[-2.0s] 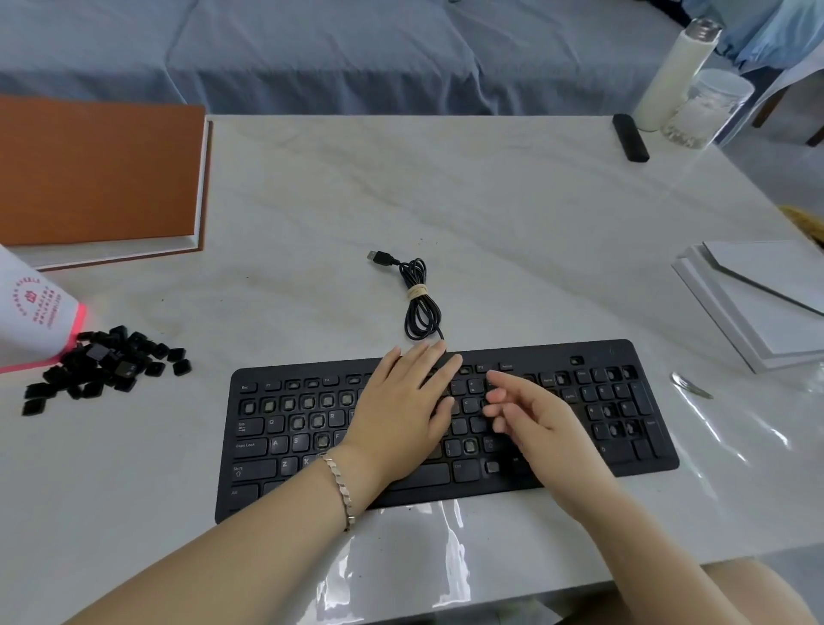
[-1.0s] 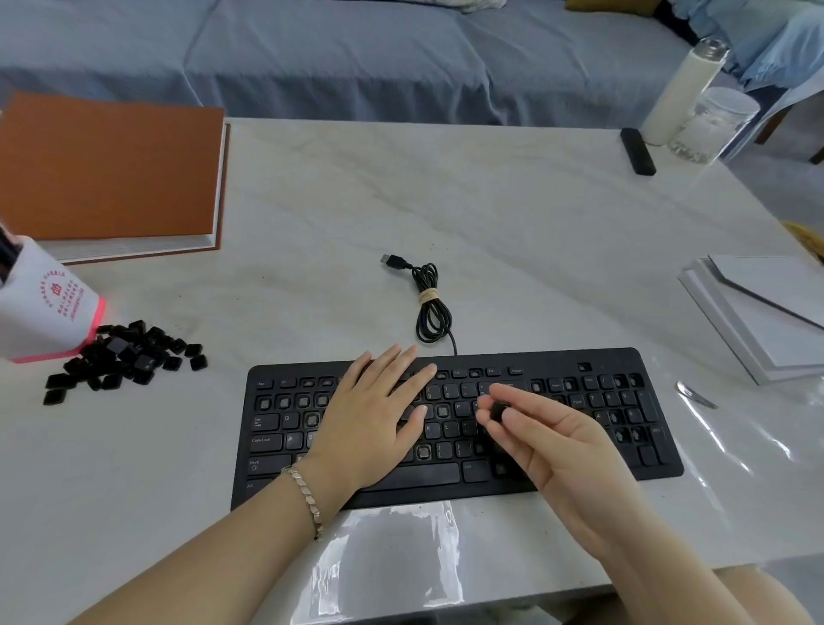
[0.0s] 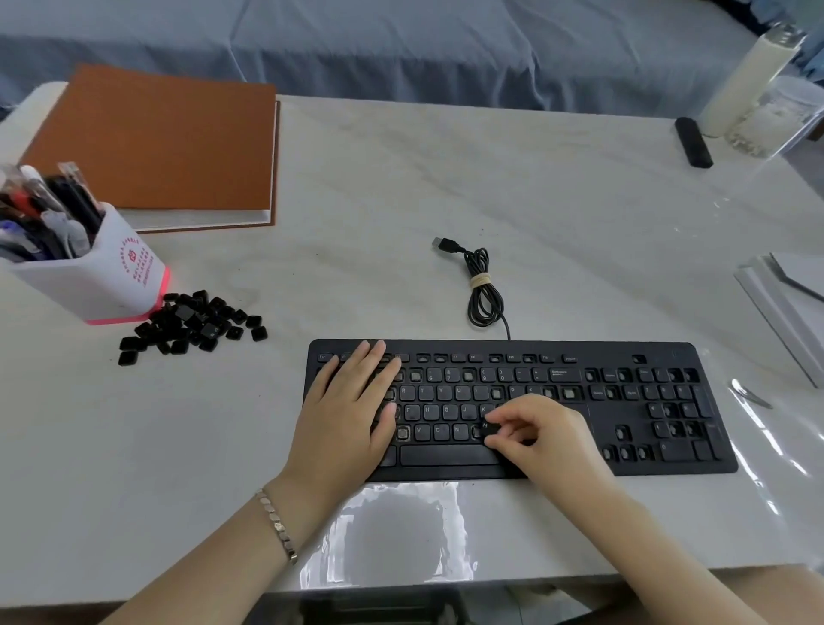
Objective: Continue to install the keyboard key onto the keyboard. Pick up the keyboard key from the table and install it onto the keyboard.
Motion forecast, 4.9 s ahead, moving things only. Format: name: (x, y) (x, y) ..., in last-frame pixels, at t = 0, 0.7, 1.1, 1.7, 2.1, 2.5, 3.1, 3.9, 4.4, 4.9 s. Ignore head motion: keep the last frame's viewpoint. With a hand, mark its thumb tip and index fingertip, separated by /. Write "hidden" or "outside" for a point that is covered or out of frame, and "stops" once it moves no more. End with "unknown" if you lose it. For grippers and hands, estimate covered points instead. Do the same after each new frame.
black keycap 1: (491, 428) (480, 431) (481, 431) (485, 431) (481, 432) (478, 432) (480, 434) (482, 404) (482, 404) hidden
black keycap 4: hidden hidden hidden hidden hidden hidden hidden hidden (162, 370) (155, 385)
left hand: (388, 398)/(393, 362) (386, 399)/(394, 363) (387, 398)/(394, 362) (386, 399)/(393, 363) (386, 398)/(393, 362) (386, 398)/(393, 363) (389, 402)/(397, 370) (192, 363)/(192, 339) (187, 366)/(185, 365) (183, 356)/(192, 349)
right hand: (483, 438)/(480, 423) (472, 438)/(471, 425) (475, 440)/(470, 424) (482, 437)/(474, 424) (477, 423)/(468, 407) (483, 424)/(490, 435) (483, 445)/(479, 437) (251, 343)/(239, 330) (225, 341)/(223, 336) (266, 353)/(252, 354)

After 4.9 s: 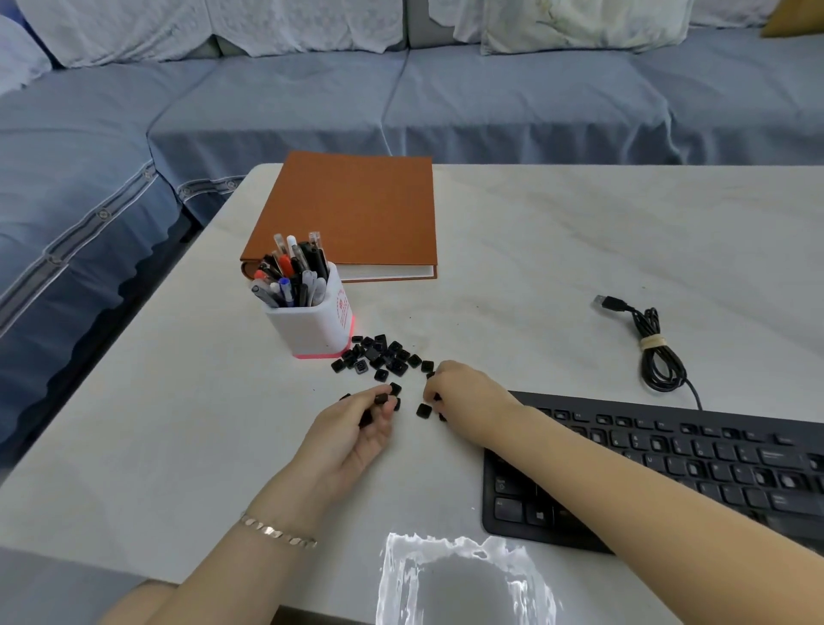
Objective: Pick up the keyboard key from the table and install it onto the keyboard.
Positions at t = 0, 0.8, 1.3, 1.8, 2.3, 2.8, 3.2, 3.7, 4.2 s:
black keycap 2: (436, 397) (512, 413) (578, 472) (615, 471) (563, 430) (558, 431) (558, 434) hidden hidden
black keycap 3: (381, 398) hidden hidden hidden hidden hidden hidden (483, 447) (553, 453)
black keycap 4: (366, 417) hidden hidden hidden (464, 467) (464, 471) (463, 473) (474, 458) (523, 469)
left hand: (387, 393)/(395, 389) (491, 403)/(506, 419) (567, 456)/(577, 477) (506, 457)/(533, 452) (493, 449)/(498, 442) (493, 450)/(499, 452) (486, 454)/(499, 454) (488, 438)/(509, 418) (523, 430)/(564, 428)
right hand: (442, 397)/(425, 395) (503, 430)/(501, 401) (567, 491)/(562, 452) (605, 486)/(612, 471) (555, 433)/(553, 416) (551, 431)/(547, 414) (567, 443)/(568, 427) (559, 435)/(549, 417) (544, 458)/(526, 434)

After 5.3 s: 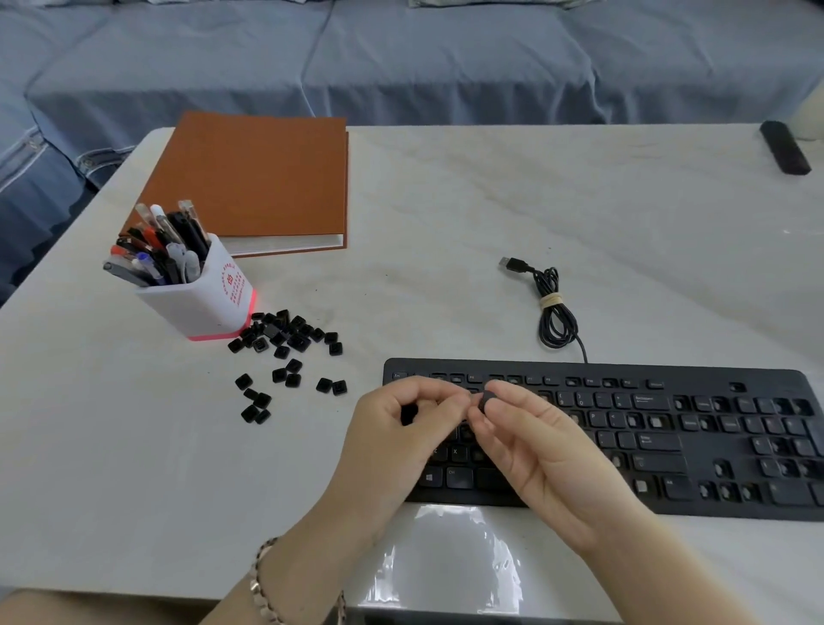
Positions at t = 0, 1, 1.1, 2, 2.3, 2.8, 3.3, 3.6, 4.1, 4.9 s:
black keycap 3: (487, 401) (505, 423) (505, 431) (520, 378) stops
black keycap 4: (408, 414) hidden hidden hidden hidden (407, 396) (447, 406) (472, 427) (619, 435) (652, 461)
left hand: (465, 391)/(477, 399) (492, 410)/(499, 424) (495, 416)/(502, 429) (416, 427)/(447, 409) (406, 423)/(441, 400) (423, 399)/(412, 388) (466, 425)/(459, 383) (483, 438)/(483, 375) (481, 419)/(494, 393) (496, 428)/(499, 395)
right hand: (507, 435)/(483, 394) (493, 447)/(500, 405) (494, 446)/(489, 417) (512, 372)/(509, 364) (509, 372)/(506, 368) (524, 391)/(517, 382) (478, 407)/(468, 398) (469, 425)/(471, 408) (621, 436)/(609, 417) (629, 478)/(628, 450)

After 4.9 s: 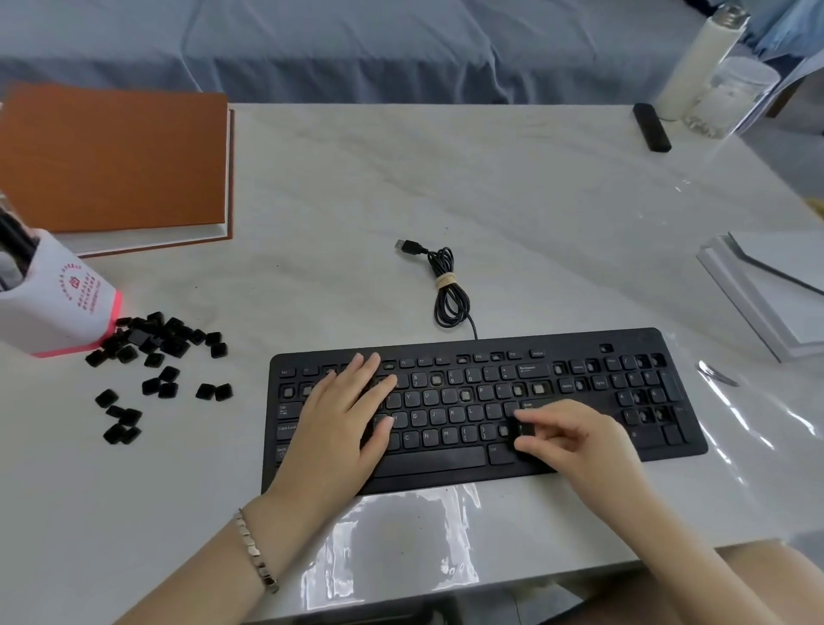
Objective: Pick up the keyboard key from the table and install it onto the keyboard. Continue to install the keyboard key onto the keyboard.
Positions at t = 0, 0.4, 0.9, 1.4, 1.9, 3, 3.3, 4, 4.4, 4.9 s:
black keycap 4: (525, 428) (522, 427) (518, 422) (508, 429) stops
black keycap 5: (224, 392) (224, 392) (224, 392) (224, 392) (224, 392) (224, 392) (224, 392) (199, 384) (232, 394) (380, 426)
black keycap 6: hidden hidden hidden hidden hidden hidden (130, 431) (145, 410) (192, 400) (241, 420)
left hand: (388, 414)/(394, 380) (386, 413)/(394, 380) (386, 415)/(392, 380) (386, 413)/(394, 380) (385, 413)/(392, 380) (165, 423)/(165, 395) (147, 418)/(150, 415) (147, 402)/(158, 407) (184, 390)/(209, 378) (278, 425)/(296, 411)
right hand: (513, 446)/(508, 420) (516, 439)/(508, 421) (514, 439)/(504, 414) (503, 440)/(498, 402) (505, 438)/(499, 415) (269, 400)/(261, 406) (220, 389)/(214, 376) (195, 371)/(173, 377) (233, 400)/(206, 388) (366, 432)/(359, 412)

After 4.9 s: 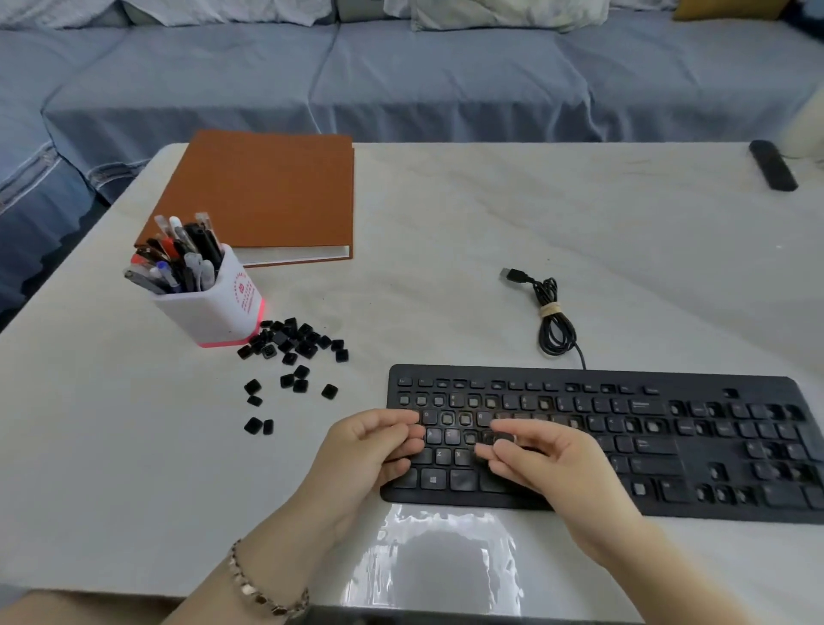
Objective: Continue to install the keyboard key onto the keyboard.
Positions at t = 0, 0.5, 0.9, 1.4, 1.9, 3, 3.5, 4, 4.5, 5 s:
black keycap 5: (501, 441) (526, 416) (506, 406) (477, 399) (477, 400) hidden (474, 400) stops
black keycap 6: (373, 418) (407, 439) (403, 439) (400, 439) (397, 438) (477, 407) (726, 457) (747, 489) (735, 494) (728, 495)
left hand: (406, 427)/(423, 416) (426, 450)/(427, 421) (416, 451)/(422, 423) (420, 451)/(421, 424) (418, 450)/(421, 422) (462, 436)/(463, 408) (586, 438)/(617, 426) (541, 429)/(528, 400) stops
right hand: (489, 444)/(485, 425) (514, 428)/(506, 405) (495, 418)/(493, 397) (463, 404)/(462, 383) (469, 399)/(465, 380) (478, 412)/(466, 406) (692, 459)/(688, 443) (710, 506)/(709, 475) (703, 503)/(697, 483) (703, 511)/(693, 488)

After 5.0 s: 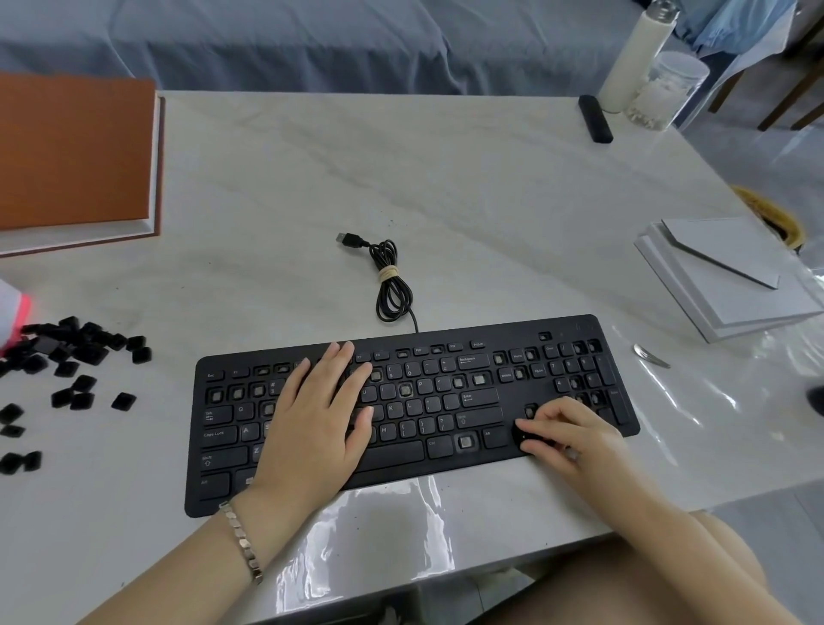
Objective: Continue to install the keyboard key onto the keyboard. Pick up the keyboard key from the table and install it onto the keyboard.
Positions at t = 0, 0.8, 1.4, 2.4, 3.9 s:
black keycap 6: (523, 436) (520, 434) (519, 433) (502, 446) hidden
black keycap 7: (10, 463) (10, 463) (10, 463) (10, 463) outside
left hand: (365, 401)/(363, 370) (365, 401)/(363, 370) (365, 401)/(363, 369) (157, 446)/(164, 406) outside
right hand: (520, 449)/(512, 429) (520, 447)/(516, 434) (517, 440)/(521, 434) (233, 420)/(227, 418) (72, 461)/(49, 445)

